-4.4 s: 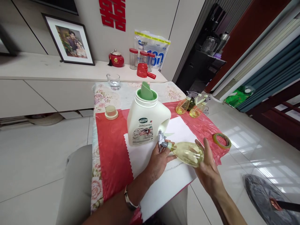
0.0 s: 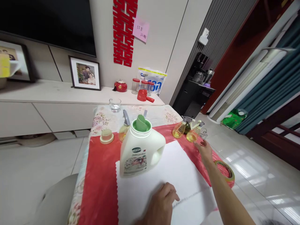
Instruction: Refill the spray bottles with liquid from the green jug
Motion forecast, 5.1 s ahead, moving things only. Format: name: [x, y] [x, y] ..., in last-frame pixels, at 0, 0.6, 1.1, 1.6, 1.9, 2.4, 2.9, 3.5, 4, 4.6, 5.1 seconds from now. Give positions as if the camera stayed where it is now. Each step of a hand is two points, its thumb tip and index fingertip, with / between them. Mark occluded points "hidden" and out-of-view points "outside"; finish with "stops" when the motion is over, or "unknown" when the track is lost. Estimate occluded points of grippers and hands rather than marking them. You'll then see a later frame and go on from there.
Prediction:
ribbed yellow spray bottle: [193, 135] [194, 135] [195, 188] outside outside [177, 220] [198, 171] [135, 143] [121, 132] [109, 126] [109, 119]
grey and pale green trigger spray head: [198, 124] [203, 126] [210, 159] outside hidden hidden hidden outside outside outside outside

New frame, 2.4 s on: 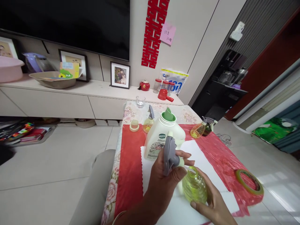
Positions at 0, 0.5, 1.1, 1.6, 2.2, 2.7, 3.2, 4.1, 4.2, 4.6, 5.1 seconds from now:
ribbed yellow spray bottle: [194, 187] [215, 157] [177, 111] [168, 106] [163, 102] [165, 98] [163, 94] [183, 136] [189, 153] [200, 185] [190, 190]
grey and pale green trigger spray head: hidden [163, 173] [165, 178] [163, 175] [161, 175] [161, 176] [160, 176] [152, 170] [151, 171] [143, 164] [148, 168]
left hand: [187, 167]/[182, 155] [178, 185]/[177, 173] [183, 200]/[183, 186] [184, 197]/[182, 185] [184, 196]/[181, 185] [184, 195]/[182, 186] [183, 194]/[181, 185] [175, 183]/[170, 173] [168, 179]/[165, 173] [150, 168]/[148, 163] [154, 175]/[152, 169]
right hand: [192, 198]/[193, 167] [210, 163]/[219, 146] [191, 126]/[192, 106] [195, 119]/[185, 102] [200, 114]/[180, 99] [197, 107]/[178, 97] [195, 103]/[176, 97] [200, 144]/[200, 121] [204, 160]/[203, 135] [208, 193]/[203, 169] [197, 199]/[190, 174]

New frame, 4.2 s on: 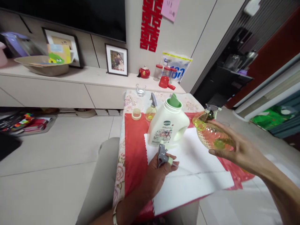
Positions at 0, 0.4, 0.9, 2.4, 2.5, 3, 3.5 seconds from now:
ribbed yellow spray bottle: [214, 136] [206, 167] [194, 172] [183, 174] [183, 173] [181, 177] [179, 175]
grey and pale green trigger spray head: [163, 156] [147, 149] [151, 152] [153, 156] [153, 156] [154, 155] [150, 153]
left hand: [173, 163]/[170, 157] [156, 153]/[153, 149] [161, 159]/[158, 154] [163, 163]/[160, 157] [164, 164]/[161, 157] [162, 163]/[160, 157] [159, 163]/[157, 156]
right hand: [209, 145]/[210, 121] [210, 174]/[206, 154] [199, 179]/[194, 158] [194, 183]/[194, 156] [196, 174]/[195, 157] [198, 170]/[183, 166] [197, 171]/[182, 164]

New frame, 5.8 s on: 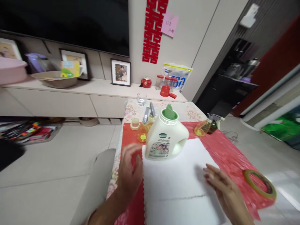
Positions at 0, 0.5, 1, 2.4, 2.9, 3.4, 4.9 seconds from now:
ribbed yellow spray bottle: [202, 128] [205, 127] [207, 127] [187, 209] outside [209, 185] [190, 106]
grey trigger spray head with tube: [214, 117] [217, 116] [221, 114] [169, 194] [171, 222] [128, 163] [158, 185]
left hand: [138, 156]/[142, 148] [172, 187]/[181, 191] [180, 193]/[182, 194] [189, 208]/[175, 177] [179, 210]/[183, 186] [144, 168]/[145, 152] [174, 191]/[173, 179]

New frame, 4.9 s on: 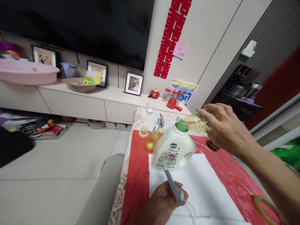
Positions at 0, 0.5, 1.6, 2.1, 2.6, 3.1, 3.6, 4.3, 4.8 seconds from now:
ribbed yellow spray bottle: [199, 122] [199, 118] [210, 200] [198, 209] [186, 208] [184, 209] [185, 209] [185, 210] [186, 214]
grey trigger spray head with tube: [174, 187] [175, 188] [144, 162] [148, 168] [158, 177] [156, 175] [156, 174] [153, 174] [155, 176]
left hand: [183, 201]/[181, 190] [183, 202]/[181, 189] [150, 169]/[150, 161] [158, 178]/[156, 167] [165, 190]/[167, 177] [164, 189]/[166, 178] [163, 187]/[165, 176] [161, 184]/[161, 175] [163, 188]/[164, 178]
right hand: [212, 125]/[197, 110] [212, 120]/[194, 108] [212, 209]/[211, 181] [198, 221]/[201, 190] [185, 223]/[190, 189] [204, 211]/[193, 188] [208, 213]/[195, 189] [205, 220]/[188, 201] outside/[187, 213]

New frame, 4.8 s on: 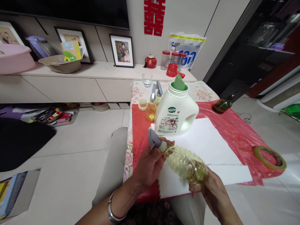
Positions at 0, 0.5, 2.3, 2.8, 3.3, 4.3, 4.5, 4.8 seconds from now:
ribbed yellow spray bottle: [187, 165] [193, 172] [192, 95] stops
grey trigger spray head with tube: [155, 140] [173, 151] [194, 86] stops
dark green round bottle: [222, 106] [222, 106] [222, 106] [222, 104] [221, 120] [191, 170] [190, 168] [206, 157]
black pump head with tube: [232, 97] [232, 97] [232, 97] [231, 96] [236, 102] [195, 148] [189, 147] [157, 133]
left hand: [161, 149]/[163, 141] [181, 160]/[182, 151] unknown
right hand: [204, 175]/[188, 164] [186, 183]/[196, 158] [225, 107]/[229, 108] [225, 102]/[231, 102] [223, 125]/[227, 110] [198, 184]/[187, 146] [191, 180]/[190, 145] [201, 163]/[210, 141]

